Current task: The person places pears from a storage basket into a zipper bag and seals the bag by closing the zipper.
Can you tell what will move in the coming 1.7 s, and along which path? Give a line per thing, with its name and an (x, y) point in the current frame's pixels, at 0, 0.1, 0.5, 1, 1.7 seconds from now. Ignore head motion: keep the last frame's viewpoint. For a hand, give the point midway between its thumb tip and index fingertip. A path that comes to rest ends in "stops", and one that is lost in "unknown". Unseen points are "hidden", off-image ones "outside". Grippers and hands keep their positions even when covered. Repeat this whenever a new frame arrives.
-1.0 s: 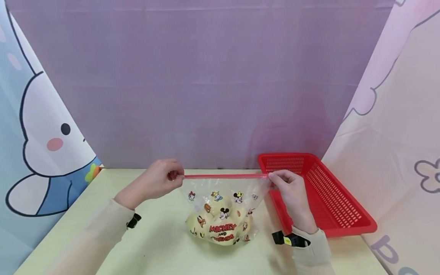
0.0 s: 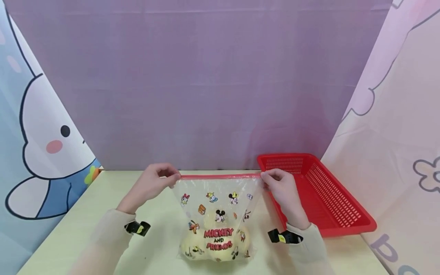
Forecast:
Mickey-print zipper bag of pears: (218, 221) (217, 218) (216, 213) (216, 210) (216, 199)
left hand: (179, 177) (180, 174) (181, 166) (204, 193) (216, 202)
right hand: (261, 175) (259, 174) (246, 180) (225, 199) (223, 199)

